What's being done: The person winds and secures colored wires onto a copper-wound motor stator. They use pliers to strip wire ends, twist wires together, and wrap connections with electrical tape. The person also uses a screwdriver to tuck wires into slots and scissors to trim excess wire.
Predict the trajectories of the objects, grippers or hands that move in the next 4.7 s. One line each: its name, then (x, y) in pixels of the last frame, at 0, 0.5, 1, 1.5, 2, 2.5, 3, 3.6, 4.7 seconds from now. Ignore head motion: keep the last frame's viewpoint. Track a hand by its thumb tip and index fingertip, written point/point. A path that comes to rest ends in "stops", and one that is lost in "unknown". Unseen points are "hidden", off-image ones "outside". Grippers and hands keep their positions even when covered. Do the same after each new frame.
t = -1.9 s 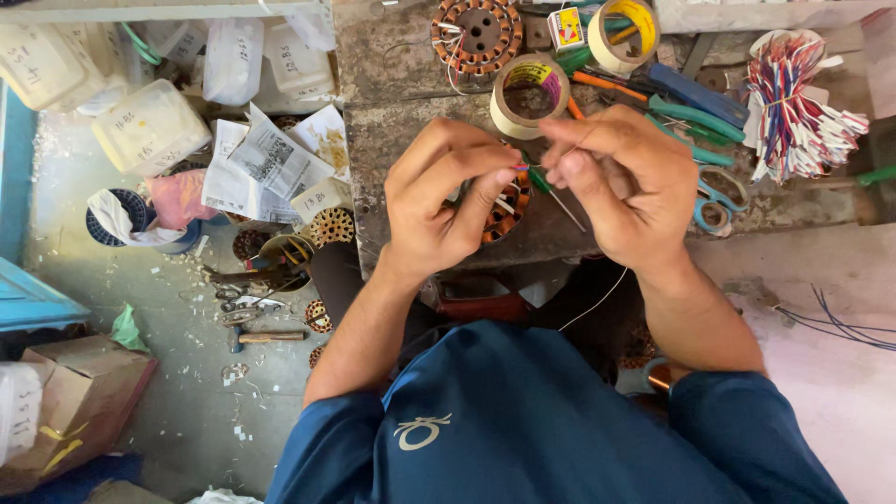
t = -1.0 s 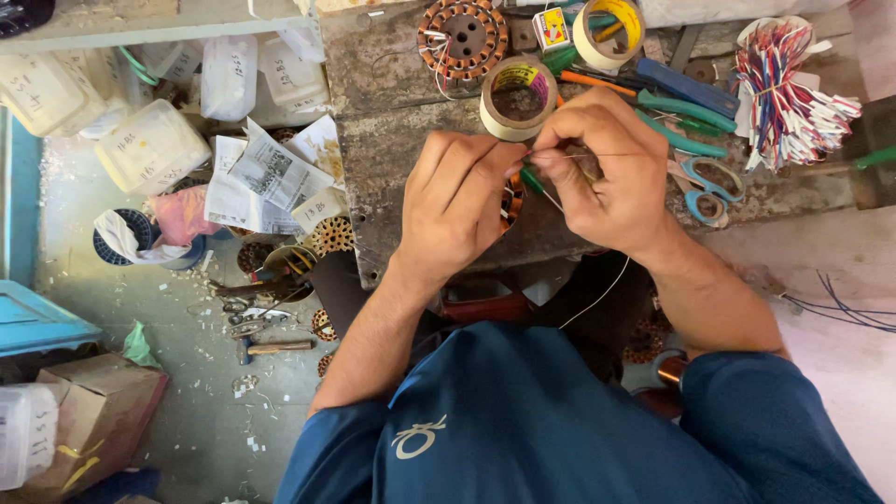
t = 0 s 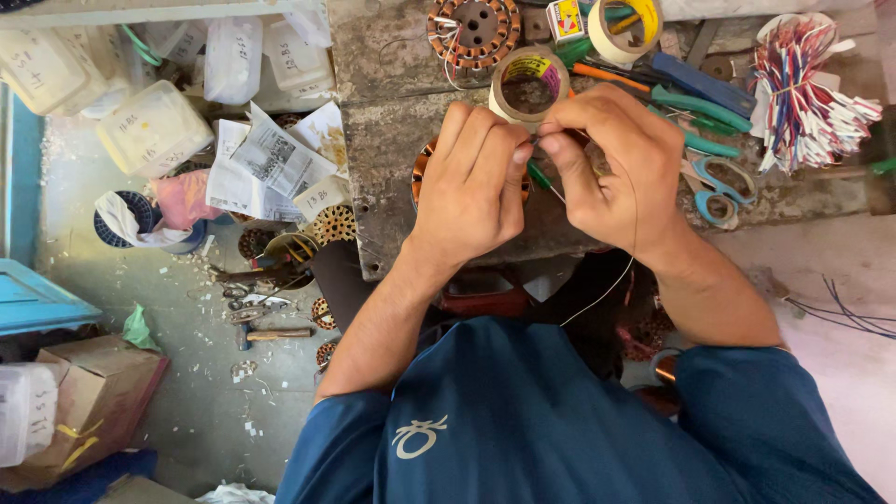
red, blue and black lead wires: (533, 139) (516, 138) (451, 152) (460, 169) (505, 119) (475, 123) stops
left hand: (522, 145)/(523, 136) (513, 136)/(509, 133) (466, 164)/(444, 151) (471, 188)/(440, 179) (502, 167)/(485, 135) (523, 140)/(440, 114) (503, 147)/(476, 128) (513, 157)/(482, 136) (512, 300)/(505, 291)
right hand: (552, 135)/(562, 131) (814, 28)/(820, 29) (762, 104)/(772, 73) (633, 166)/(643, 114) (583, 231)/(605, 184) outside/(627, 477) (523, 404)/(487, 405) (481, 193)/(481, 165) (504, 203)/(512, 177)

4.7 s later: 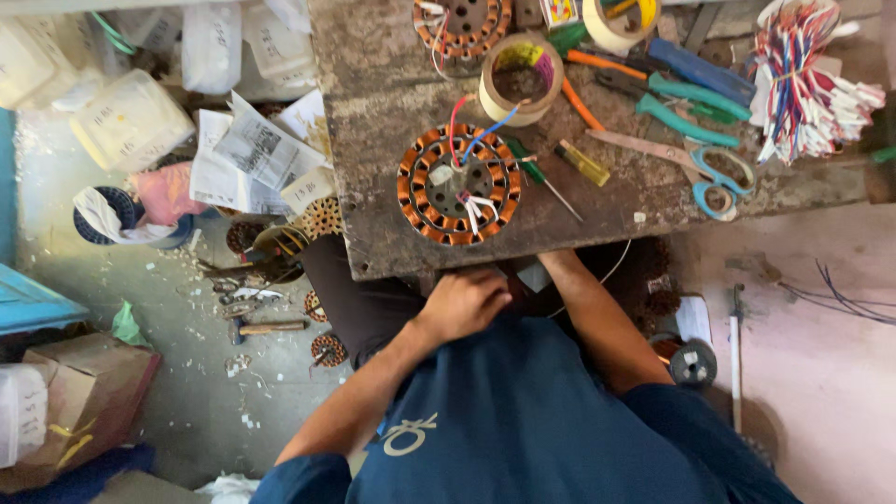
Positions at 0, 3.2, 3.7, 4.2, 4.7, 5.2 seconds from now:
left hand: (510, 299)/(503, 290) (459, 254)/(461, 239) (476, 251)/(469, 239) (488, 246)/(485, 222) (487, 264)/(485, 254) (505, 325)/(509, 316)
right hand: (499, 196)/(507, 169) (455, 219)/(451, 211) (486, 242)/(485, 227) (501, 235)/(509, 216) (523, 263)/(519, 265) (515, 309)/(512, 305)

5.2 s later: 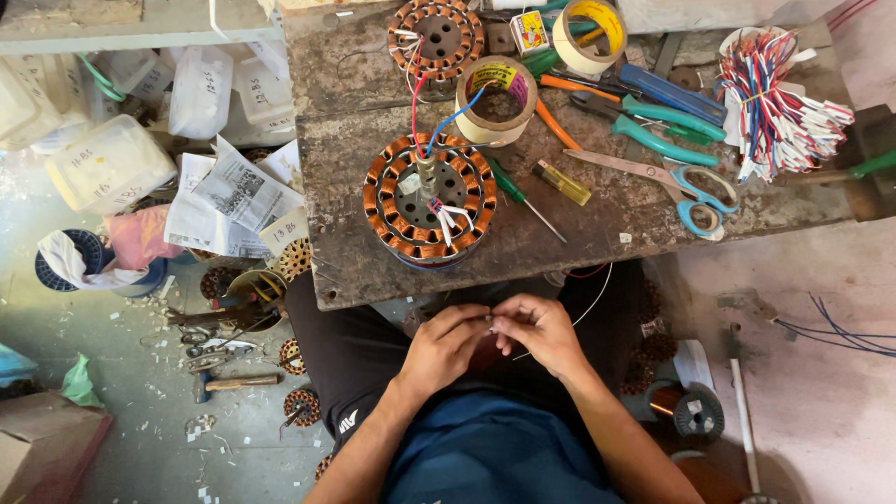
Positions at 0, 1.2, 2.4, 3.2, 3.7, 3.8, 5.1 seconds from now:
small white insulation sleeve: (490, 318) hidden (472, 241) (461, 212) stops
left hand: (485, 333)/(488, 322) (476, 326)/(476, 315) (476, 265)/(458, 226) (508, 383)/(504, 354) (521, 373)/(524, 353) (519, 370)/(521, 354) (489, 332)/(495, 308)
right hand: (497, 321)/(494, 317) (496, 323)/(499, 314) (482, 246)/(479, 235) (490, 276)/(487, 266) (458, 200)/(453, 191) (458, 200)/(454, 191) (507, 307)/(500, 302)

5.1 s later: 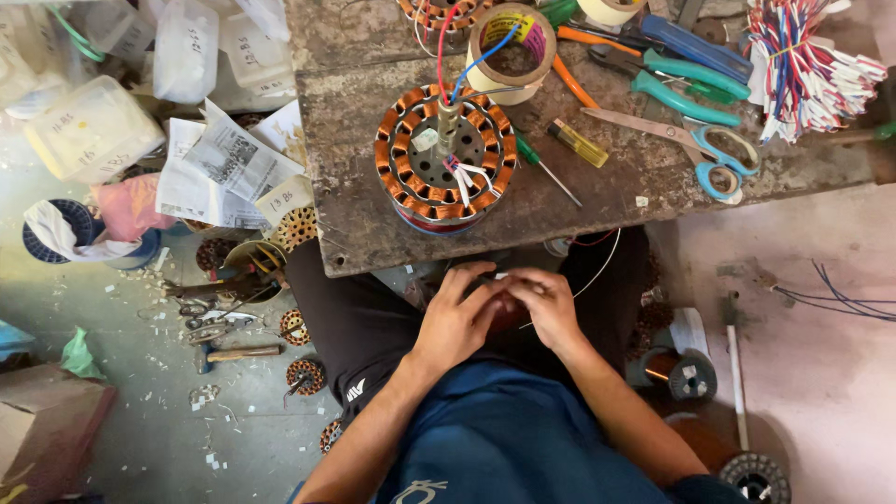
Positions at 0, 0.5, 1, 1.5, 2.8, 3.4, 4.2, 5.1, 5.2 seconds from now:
small white insulation sleeve: (501, 276) (545, 316) (542, 317) hidden (494, 193) hidden hidden hidden hidden
left hand: (497, 308)/(504, 284) (537, 337)/(543, 319) (533, 329)/(536, 313) (517, 306)/(528, 283) (511, 232)/(483, 182) (504, 232)/(474, 179) (486, 122)/(466, 100) (474, 98)/(460, 104) (478, 98)/(464, 104)
right hand: (511, 282)/(505, 277) (554, 323)/(551, 315) (548, 326)/(546, 311) (531, 307)/(540, 301) (500, 192)/(501, 182) (539, 226)/(505, 183) (527, 239)/(502, 190) (467, 185)/(493, 182) (469, 185)/(495, 181)

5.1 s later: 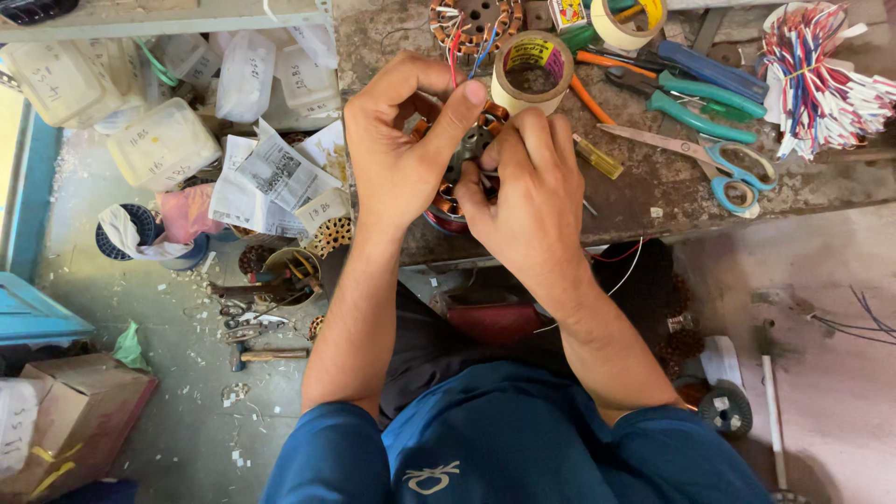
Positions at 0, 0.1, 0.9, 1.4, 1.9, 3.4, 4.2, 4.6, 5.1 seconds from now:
left hand: (475, 88)/(463, 94) (478, 88)/(467, 93) (482, 88)/(470, 89) (482, 84)/(467, 85) (474, 69)/(460, 82) (472, 74)/(463, 96) (474, 85)/(465, 102) stops

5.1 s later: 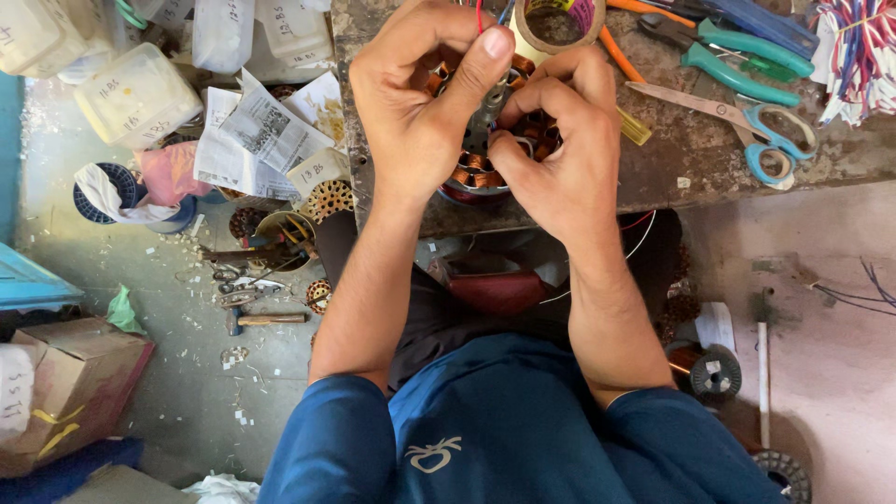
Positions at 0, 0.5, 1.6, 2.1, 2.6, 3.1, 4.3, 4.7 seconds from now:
blue-handled scissors: (732, 113) (732, 113) (732, 113) (732, 113) (729, 128) (707, 163) (628, 123) (693, 89)
red, blue and black lead wires: (493, 14) (473, 12) (495, 22) (515, 28) (520, 7) (554, 28) (532, 46) (532, 29)
left hand: (500, 39)/(495, 49) (495, 44)/(478, 34) (484, 68)/(464, 56) (506, 47)/(506, 17) (523, 24)/(518, 10) (546, 45)/(542, 45) (535, 60)/(540, 51) (533, 51)/(530, 6)
right hand: (505, 136)/(514, 125) (494, 132)/(517, 118) (591, 163)/(586, 140) (710, 153)/(717, 140) (756, 170)/(766, 133) (650, 246)/(670, 163) (623, 211)/(644, 145) (657, 180)/(660, 127)

